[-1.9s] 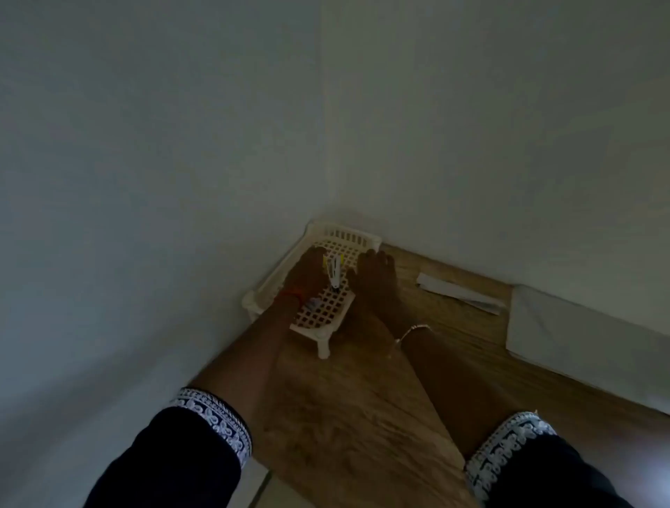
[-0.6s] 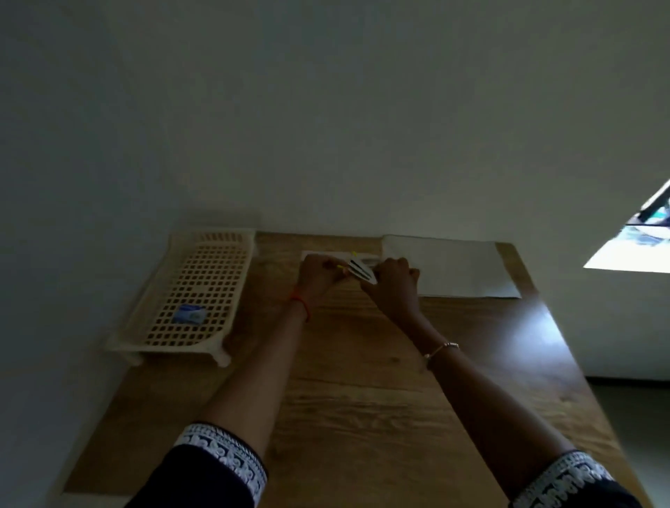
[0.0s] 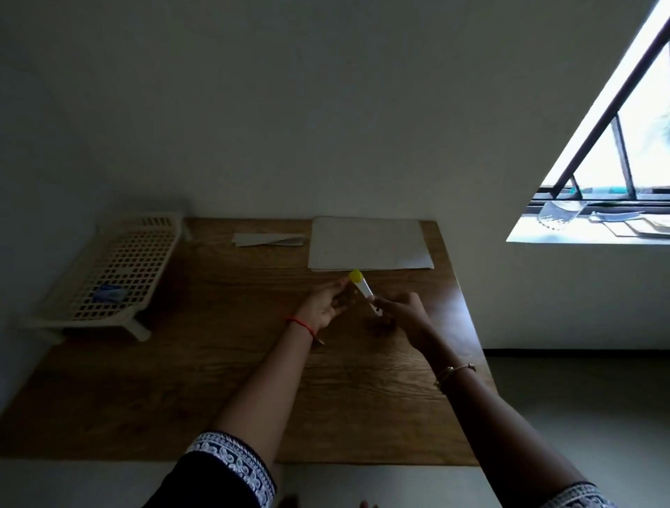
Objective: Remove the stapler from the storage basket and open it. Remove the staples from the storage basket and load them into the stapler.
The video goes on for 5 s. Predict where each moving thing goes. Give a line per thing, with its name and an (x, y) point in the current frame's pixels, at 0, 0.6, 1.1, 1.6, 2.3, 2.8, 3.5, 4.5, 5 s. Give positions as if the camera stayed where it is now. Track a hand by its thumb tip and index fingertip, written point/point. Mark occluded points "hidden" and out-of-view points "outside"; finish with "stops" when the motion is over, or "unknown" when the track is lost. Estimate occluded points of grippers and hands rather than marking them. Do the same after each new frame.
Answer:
metal stapler with yellow tips: (365, 292) (358, 295) (345, 311) (360, 325) (353, 311) (346, 297) (361, 314) stops
left hand: (344, 285)/(349, 281) (354, 280)/(364, 281) (336, 274)/(344, 276) (354, 283)/(363, 283) (328, 273)/(339, 269) (317, 282)/(336, 287) (358, 301)/(384, 305) (356, 300)/(375, 302) (356, 301)/(374, 298)
right hand: (370, 300)/(371, 309) (360, 276)/(363, 274) (355, 349)/(345, 343) (354, 278)/(359, 280) (353, 324)/(362, 317) (390, 295)/(385, 294) (371, 261)/(368, 270) (371, 273)/(369, 270) (371, 277)/(371, 277)

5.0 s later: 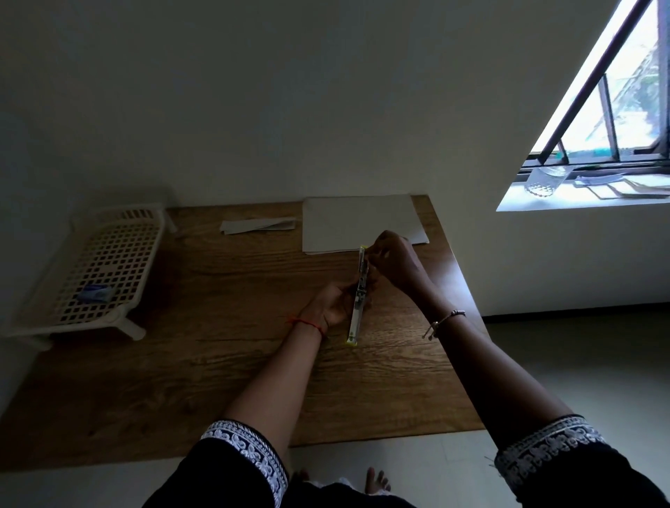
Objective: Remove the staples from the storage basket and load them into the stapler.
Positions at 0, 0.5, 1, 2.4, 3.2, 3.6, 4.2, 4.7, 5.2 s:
metal stapler with yellow tips: (360, 294) (362, 291) (368, 294) (361, 295) (370, 307) (372, 309) (366, 300) stops
left hand: (355, 281)/(374, 277) (357, 276)/(370, 277) (361, 278)/(373, 279) (354, 280)/(369, 281) (358, 290)/(359, 285) (355, 289)/(357, 287) (260, 251)/(263, 250) (73, 267)/(80, 268) (67, 290)/(75, 293)
right hand: (369, 257)/(369, 256) (371, 264)/(369, 268) (370, 264)/(372, 269) (364, 270)/(363, 274) (372, 294)/(370, 291) (374, 303)/(372, 293) (308, 238)/(301, 236) (138, 251)/(146, 253) (99, 298)/(120, 283)

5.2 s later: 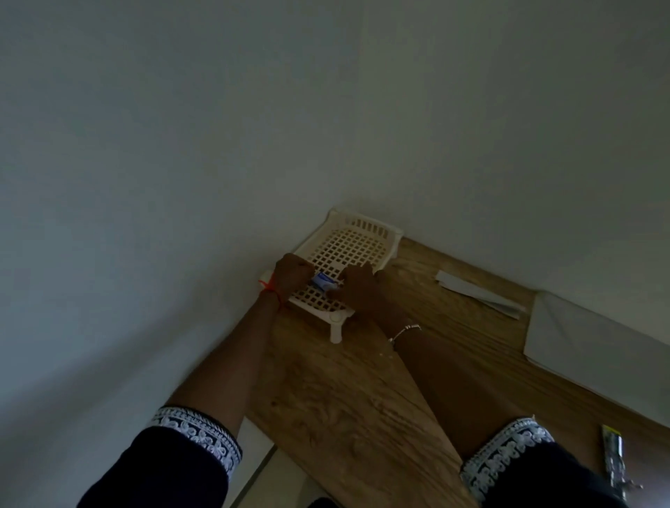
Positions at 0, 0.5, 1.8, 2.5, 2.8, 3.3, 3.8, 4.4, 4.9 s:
small blue staple box: (325, 282) (371, 259) (667, 404) (644, 399) (596, 390) (600, 406) (593, 410) (580, 418) (566, 422)
left hand: (314, 273)/(314, 277) (357, 251)/(363, 251) (640, 408)/(648, 375) (657, 364)/(655, 377) (601, 354)/(639, 386) (609, 374)/(635, 406) (607, 381)/(634, 414) (592, 401)/(614, 428) (580, 403)/(599, 436)
right hand: (325, 290)/(341, 283) (373, 268)/(382, 262) outside (651, 439)/(654, 428) (667, 402)/(658, 393) (644, 397)/(641, 384) (638, 399)/(632, 389) (607, 413)/(611, 404) (597, 421)/(588, 417)

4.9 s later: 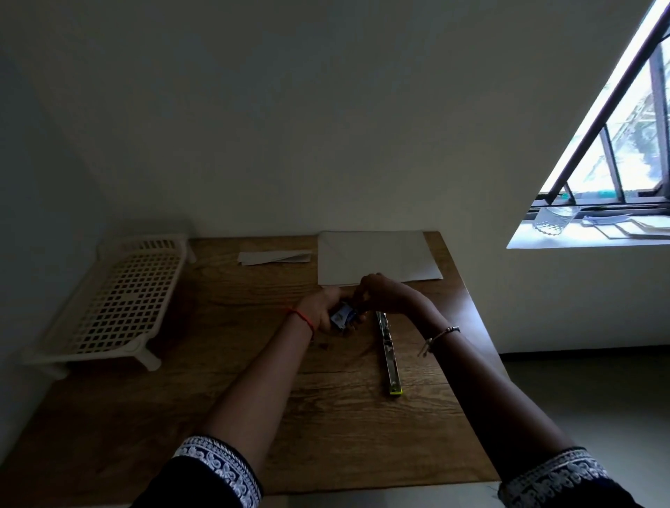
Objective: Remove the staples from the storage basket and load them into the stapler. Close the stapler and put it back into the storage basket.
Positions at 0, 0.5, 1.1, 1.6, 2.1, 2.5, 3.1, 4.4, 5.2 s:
small blue staple box: (343, 315) (342, 317) (341, 317) (343, 313) (342, 302) (334, 300) (329, 298) (196, 290) (114, 317)
strip of metal staples: hidden hidden hidden (361, 288) (373, 268) (369, 268) hidden hidden hidden
left hand: (350, 298)/(362, 311) (351, 305)/(359, 317) (352, 301)/(364, 313) (350, 291)/(370, 301) (344, 271)/(363, 287) (341, 278)/(353, 284) (330, 269)/(351, 287) (202, 280)/(205, 275) (101, 325)/(96, 321)
right hand: (357, 303)/(356, 304) (360, 310)/(365, 311) (357, 304)/(363, 309) (367, 279)/(365, 281) (374, 268)/(368, 260) (374, 269)/(363, 266) (340, 279)/(341, 280) (208, 276)/(210, 282) (133, 305)/(136, 304)

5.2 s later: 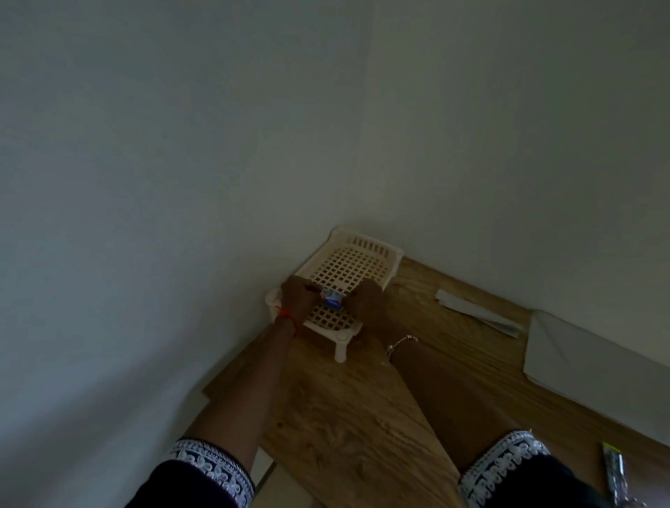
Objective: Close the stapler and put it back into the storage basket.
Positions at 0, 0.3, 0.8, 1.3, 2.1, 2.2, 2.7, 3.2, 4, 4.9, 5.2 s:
metal stapler with yellow tips: (617, 477) (617, 477) (617, 477) (617, 477) outside outside outside outside outside outside outside
strip of metal staples: hidden hidden (503, 325) (658, 441) (636, 460) (633, 462) (620, 473) (619, 476) (622, 474) hidden hidden
left hand: (321, 300)/(316, 293) (324, 296)/(318, 297) (477, 322)/(485, 315) (586, 433)/(592, 436) (600, 458)/(594, 454) (600, 458)/(594, 456) (613, 459)/(598, 460) (619, 463)/(598, 462) (623, 468)/(613, 469) (609, 460)/(606, 465) (605, 461)/(600, 460)
right hand: (347, 296)/(346, 295) (361, 291)/(358, 295) (506, 336)/(500, 331) (657, 445)/(656, 437) (639, 480)/(641, 481) (635, 477)/(631, 475) (630, 481)/(628, 479) (621, 490)/(626, 490) (628, 486)/(634, 485) (621, 481)/(624, 484) (618, 471)/(622, 483)

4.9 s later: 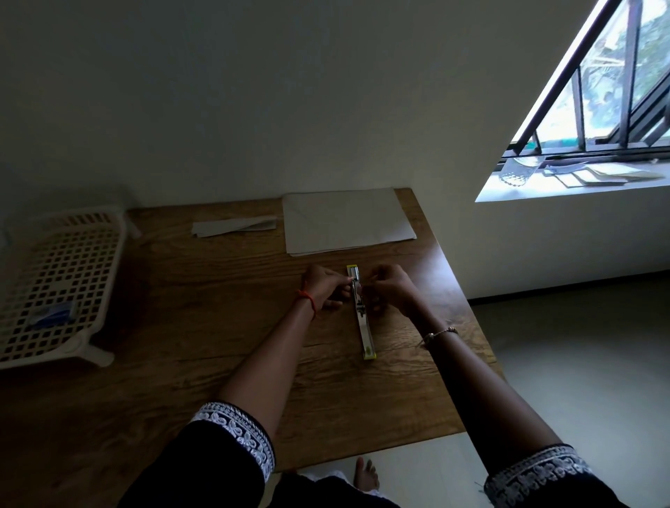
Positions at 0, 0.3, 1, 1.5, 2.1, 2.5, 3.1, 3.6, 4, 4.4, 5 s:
metal stapler with yellow tips: (360, 309) (360, 308) (361, 309) (356, 302) (332, 280) (337, 258) (328, 267) (314, 268) (301, 244) (288, 237) (287, 237)
left hand: (351, 279)/(351, 283) (349, 281)/(350, 281) (370, 271)/(353, 277) (363, 269)/(357, 268) (331, 242)/(332, 247) (335, 234)/(349, 236) (340, 243)/(343, 244) (324, 244)/(325, 252) (249, 229)/(253, 225) (252, 219)/(242, 202) (269, 205)/(261, 221)
right hand: (360, 287)/(364, 286) (355, 282)/(362, 287) (364, 291)/(363, 293) (363, 293)/(358, 285) (352, 313)/(328, 272) (336, 261)/(333, 262) (329, 260)/(333, 254) (313, 258)/(305, 263) (289, 237)/(290, 240) (278, 230)/(276, 237) (284, 213)/(274, 235)

